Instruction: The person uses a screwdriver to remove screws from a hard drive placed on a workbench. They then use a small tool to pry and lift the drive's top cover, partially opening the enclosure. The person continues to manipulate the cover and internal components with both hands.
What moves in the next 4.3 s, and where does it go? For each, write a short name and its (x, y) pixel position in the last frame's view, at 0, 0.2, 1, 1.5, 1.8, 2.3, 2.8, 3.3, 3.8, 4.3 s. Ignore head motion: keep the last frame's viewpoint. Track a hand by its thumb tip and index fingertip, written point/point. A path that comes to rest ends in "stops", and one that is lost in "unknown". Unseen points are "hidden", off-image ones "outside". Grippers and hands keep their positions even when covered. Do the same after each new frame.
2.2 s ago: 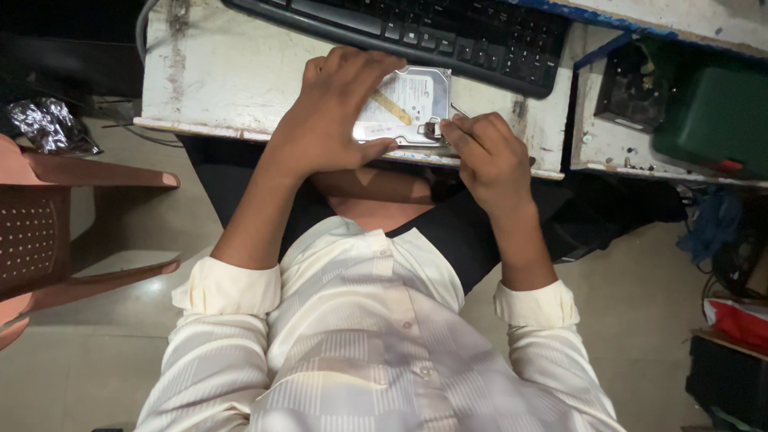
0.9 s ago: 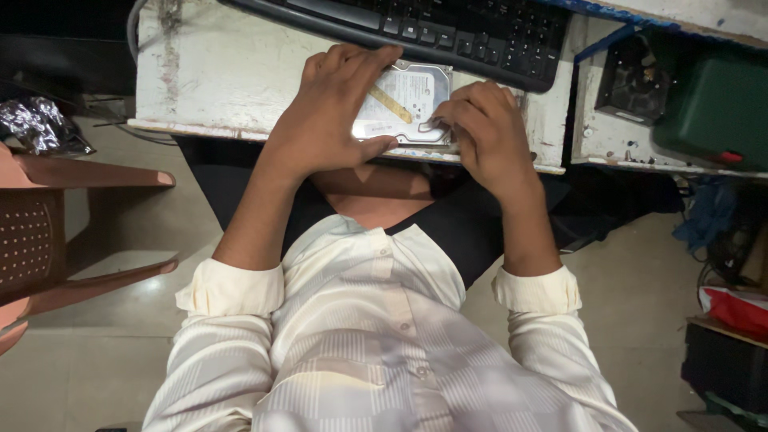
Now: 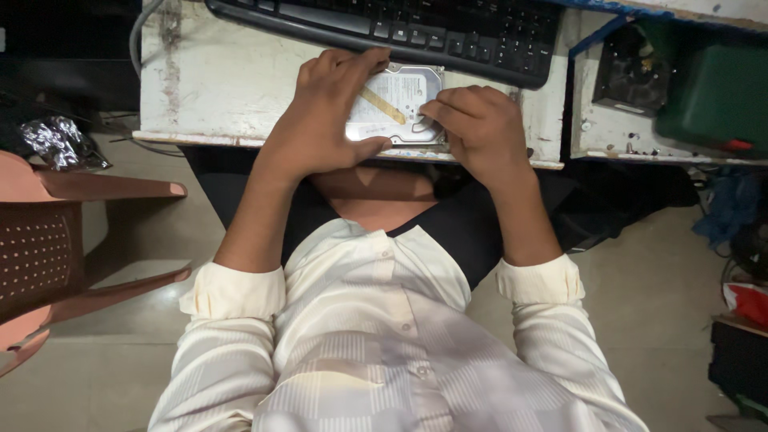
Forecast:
small black blade tool: (426, 118) (434, 115) (430, 122) (428, 122) (436, 105) (441, 80) (439, 81) (426, 127) stops
right hand: (446, 122)/(427, 108) (450, 122)/(436, 112) (453, 123)/(434, 116) (447, 129)/(431, 112) (450, 108)/(440, 96) (453, 77)/(445, 62) (442, 80)/(441, 63) (446, 131)/(434, 120) (441, 133)/(426, 126) (442, 136)/(426, 126)

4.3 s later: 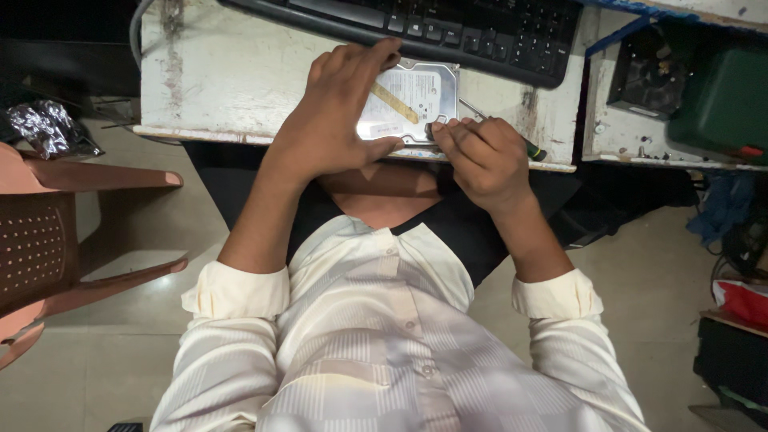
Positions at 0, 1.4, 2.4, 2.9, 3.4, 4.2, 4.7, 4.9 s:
small black blade tool: (432, 130) (444, 132) (439, 115) (506, 85) (494, 86) (443, 124) stops
left hand: (398, 149)/(395, 41) (394, 149)/(396, 49) (395, 147)/(395, 54) (412, 131)/(418, 122) (409, 114)/(408, 106) (382, 99)/(392, 50) (388, 102)/(396, 50) (389, 99)/(396, 52)
right hand: (452, 135)/(436, 125) (462, 135)/(452, 121) (460, 126)/(450, 113) (495, 84)/(500, 82) (480, 81)/(487, 77) (451, 124)/(443, 116) (456, 124)/(444, 113) (460, 122)/(447, 110)

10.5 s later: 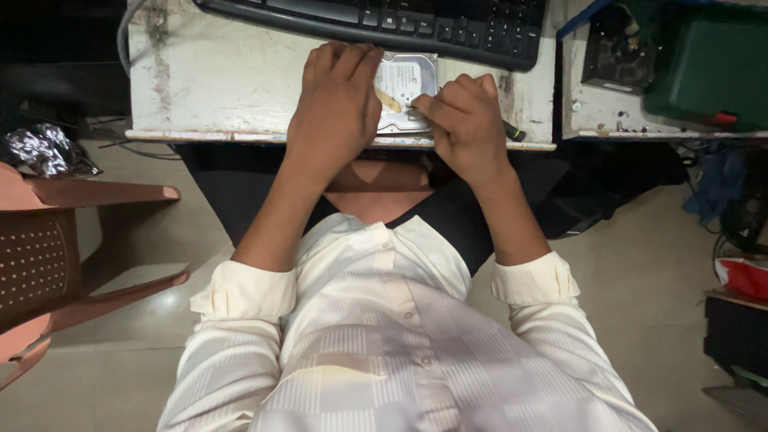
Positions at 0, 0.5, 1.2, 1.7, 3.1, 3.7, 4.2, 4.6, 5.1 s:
small black blade tool: (415, 112) (476, 77) (454, 76) (455, 73) (425, 104) (422, 105) (461, 76) (424, 108) hidden
left hand: (372, 94)/(377, 48) (405, 115)/(404, 100) (396, 103)/(393, 94) (399, 103)/(396, 89) (345, 61)/(346, 33) (362, 74)/(356, 46) (362, 76)/(356, 46) (366, 78)/(359, 47) (372, 76)/(363, 47)
right hand: (429, 113)/(419, 106) (464, 78)/(468, 71) (449, 81)/(451, 72) (449, 75)/(452, 67) (429, 103)/(426, 94) (432, 107)/(422, 101) (454, 79)/(460, 62) (433, 108)/(427, 85) (431, 109)/(405, 87)

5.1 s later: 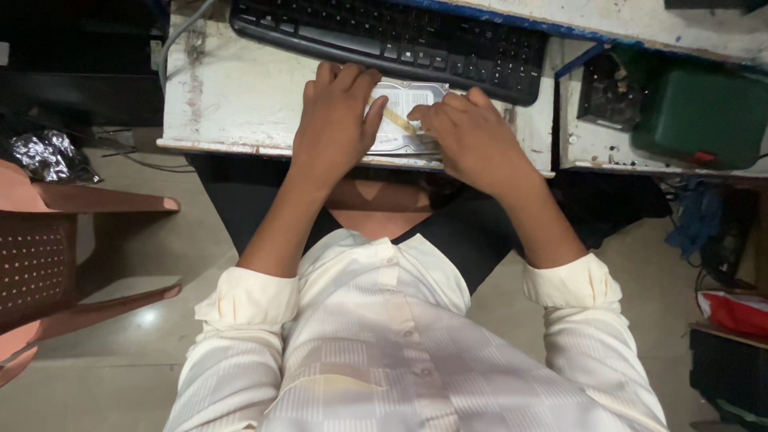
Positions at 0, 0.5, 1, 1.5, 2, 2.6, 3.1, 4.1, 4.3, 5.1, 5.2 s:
small black blade tool: hidden hidden hidden (427, 132) (432, 131) (438, 129) (431, 122) (431, 122) (435, 128) (475, 113) (475, 113)
clear tape with yellow strip: (398, 120) (398, 120) (398, 120) (398, 120) (398, 120) (398, 120) (398, 120) (398, 120) (398, 120) (388, 109) (386, 107)
left hand: (384, 102)/(377, 76) (385, 102)/(379, 76) (384, 104)/(379, 74) (383, 105)/(378, 76) (384, 103)/(377, 74) (383, 104)/(378, 75) (381, 104)/(378, 77) (364, 104)/(378, 73) (354, 109)/(375, 76) (385, 153)/(380, 76) (385, 153)/(380, 77)
right hand: (438, 136)/(415, 115) (440, 146)/(413, 124) (440, 122)/(420, 98) (430, 134)/(425, 110) (435, 139)/(414, 120) (431, 125)/(432, 108) (412, 123)/(422, 115) (420, 112)/(416, 104) (406, 143)/(402, 114) (408, 115)/(407, 111) (407, 111)/(407, 109)

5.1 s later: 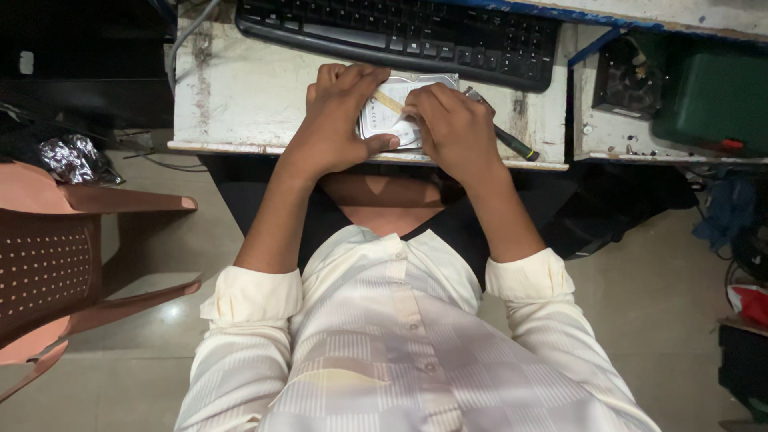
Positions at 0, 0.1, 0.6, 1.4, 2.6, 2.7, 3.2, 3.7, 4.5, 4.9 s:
clear tape with yellow strip: (391, 103) (390, 102) (390, 99) (390, 94) (390, 92) (390, 92) (393, 86) (403, 75) (496, 71) (525, 88)
left hand: (394, 148)/(387, 70) (394, 148)/(388, 71) (398, 147)/(393, 71) (401, 149)/(397, 74) (385, 102)/(376, 95) (384, 101)/(378, 86) (384, 91)/(374, 85) (374, 88)/(373, 75) (403, 136)/(393, 82) (391, 122)/(390, 80)
right hand: (416, 110)/(415, 106) (416, 106)/(415, 104) (415, 91)/(418, 91) (386, 109)/(400, 90) (398, 101)/(403, 92) (400, 99)/(403, 92) (395, 98)/(400, 83) (414, 68)/(420, 70) (485, 105)/(486, 66) (541, 75)/(524, 77)

